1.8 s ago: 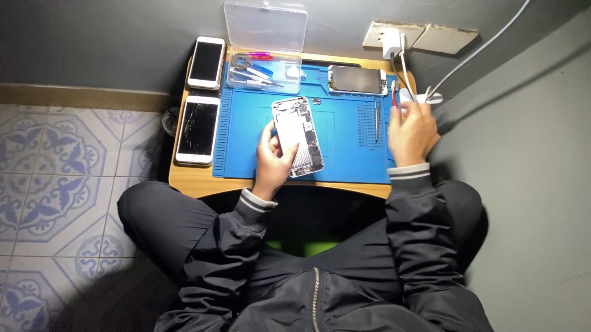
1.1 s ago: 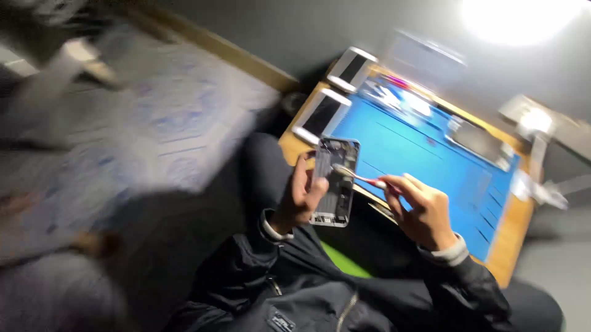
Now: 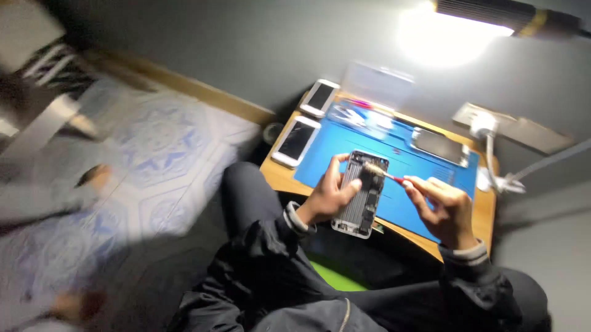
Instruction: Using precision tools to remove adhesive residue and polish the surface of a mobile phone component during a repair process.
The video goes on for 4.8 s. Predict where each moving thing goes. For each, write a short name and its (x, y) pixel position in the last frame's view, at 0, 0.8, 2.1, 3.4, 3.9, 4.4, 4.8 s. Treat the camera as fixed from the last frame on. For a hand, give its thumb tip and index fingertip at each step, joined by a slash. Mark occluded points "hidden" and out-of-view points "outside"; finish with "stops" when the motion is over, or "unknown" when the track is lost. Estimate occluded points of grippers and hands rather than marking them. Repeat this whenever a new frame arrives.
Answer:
opened phone chassis: (360, 195) (335, 166) (334, 170) (331, 169) (333, 182) (328, 178) (331, 184)
red toothbrush: (404, 183) (392, 145) (429, 167) stops
left hand: (356, 184)/(351, 158) (333, 161)/(324, 134) (318, 157)/(323, 144) (312, 155)/(317, 144) (316, 177)/(320, 162) (316, 177)/(317, 163) (323, 171)/(317, 156)
right hand: (409, 185)/(404, 181) (395, 152)/(395, 148) (352, 236)/(348, 234) (340, 274)/(348, 274) (334, 262)/(340, 255) (338, 119)/(338, 116) (302, 119)/(308, 115)

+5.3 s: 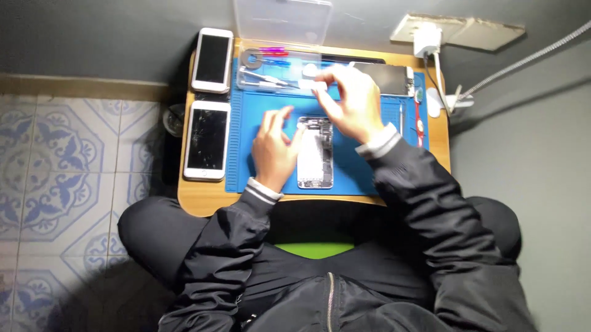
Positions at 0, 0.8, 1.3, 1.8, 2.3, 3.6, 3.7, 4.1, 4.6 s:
white-handled precision screwdriver: (314, 85) (355, 124) (347, 103) (347, 104) (355, 125) stops
left hand: (302, 131)/(292, 109) (323, 140)/(324, 134) (318, 142)/(308, 122) (318, 142)/(311, 122) (329, 139)/(328, 133) (326, 137)/(326, 136) (326, 137)/(328, 136) (326, 136)/(329, 136) (330, 138)/(327, 127)
right hand: (314, 85)/(314, 85) (347, 124)/(343, 123) (342, 102)/(341, 100) (341, 103)/(339, 102) (354, 121)/(348, 123) stops

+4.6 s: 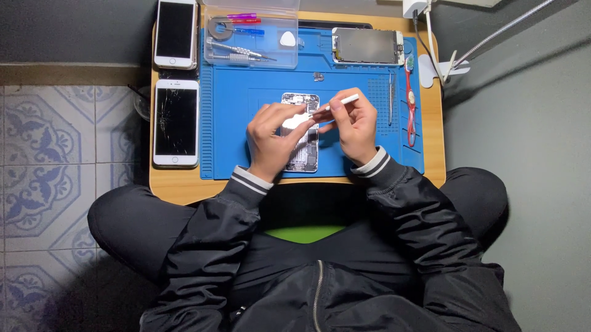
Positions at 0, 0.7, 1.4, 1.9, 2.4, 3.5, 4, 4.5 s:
white-handled precision screwdriver: (339, 103) (318, 87) (314, 89) (314, 87) (309, 83) stops
left hand: (312, 119)/(307, 107) (308, 129)/(295, 104) (309, 128)/(296, 103) (312, 131)/(298, 105) (311, 129)/(297, 100) stops
right hand: (336, 99)/(333, 103) (309, 85)/(312, 90) (307, 90)/(311, 90) (304, 88)/(307, 88) (310, 82)/(305, 68) (304, 84)/(304, 77) (308, 84)/(301, 70) (306, 84)/(307, 78)

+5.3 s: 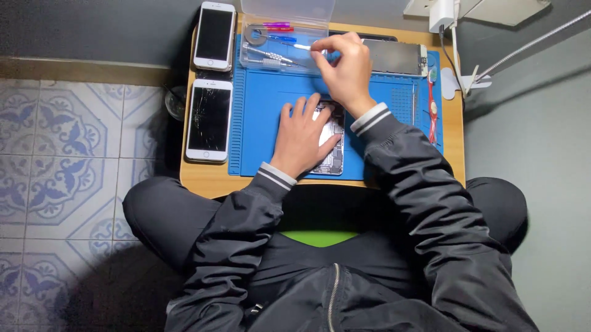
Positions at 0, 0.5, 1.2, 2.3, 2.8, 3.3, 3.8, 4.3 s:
white-handled precision screwdriver: (307, 48) (279, 46) stops
small dark metal bracket: hidden hidden (349, 85) (360, 88) (363, 97) (345, 104) stops
left hand: (339, 133)/(327, 109) (334, 134)/(324, 116) (343, 136)/(335, 109) (341, 135)/(336, 105) (340, 138)/(336, 109) (341, 139)/(335, 109) (343, 138)/(338, 112) (342, 138)/(339, 113)
right hand: (315, 53)/(314, 48) (293, 52)/(287, 49) (366, 85)/(365, 82) (366, 93)/(362, 90) (368, 100)/(365, 95) (352, 102)/(347, 101) (348, 104)/(347, 105) (350, 99)/(348, 98)

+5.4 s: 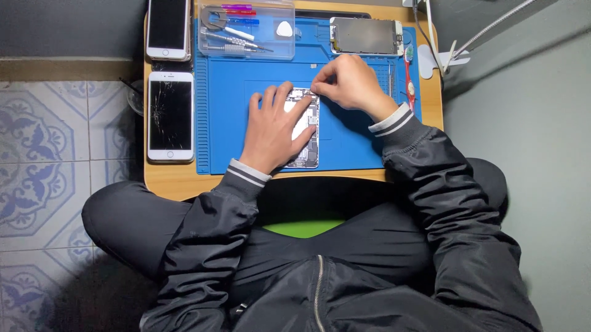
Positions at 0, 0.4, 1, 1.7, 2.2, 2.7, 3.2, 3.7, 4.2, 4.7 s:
tiny silver metal plate: (313, 65) (313, 65) (313, 65) (309, 69) (314, 76) (318, 84) (323, 91) (312, 95) stops
right hand: (315, 88)/(316, 86) (316, 90)/(315, 85) (314, 92)/(313, 87) (313, 67)/(314, 67) (331, 86)/(339, 90) (338, 96)/(340, 98) (325, 90)/(327, 91) (316, 94)/(316, 94) (314, 97)/(316, 96) (319, 94)/(318, 93)

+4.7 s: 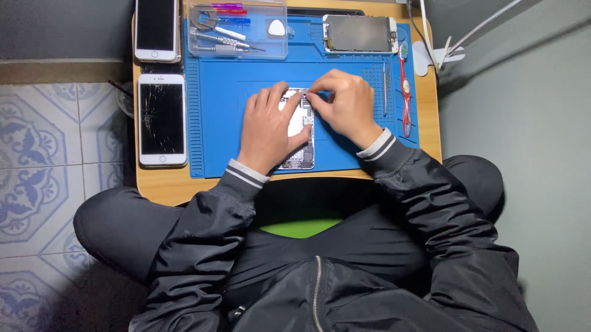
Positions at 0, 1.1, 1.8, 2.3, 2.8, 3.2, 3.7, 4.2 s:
perforated metal tweezers: (384, 89) (384, 89) (384, 89) (384, 75) (385, 65) (346, 91) (348, 65) (344, 65)
right hand: (313, 93)/(312, 92) (311, 89)/(311, 88) (313, 91)/(309, 89) (362, 88)/(368, 78) (386, 79)/(383, 76) (358, 79)/(354, 69) (329, 64)/(329, 68) (326, 63)/(327, 65)

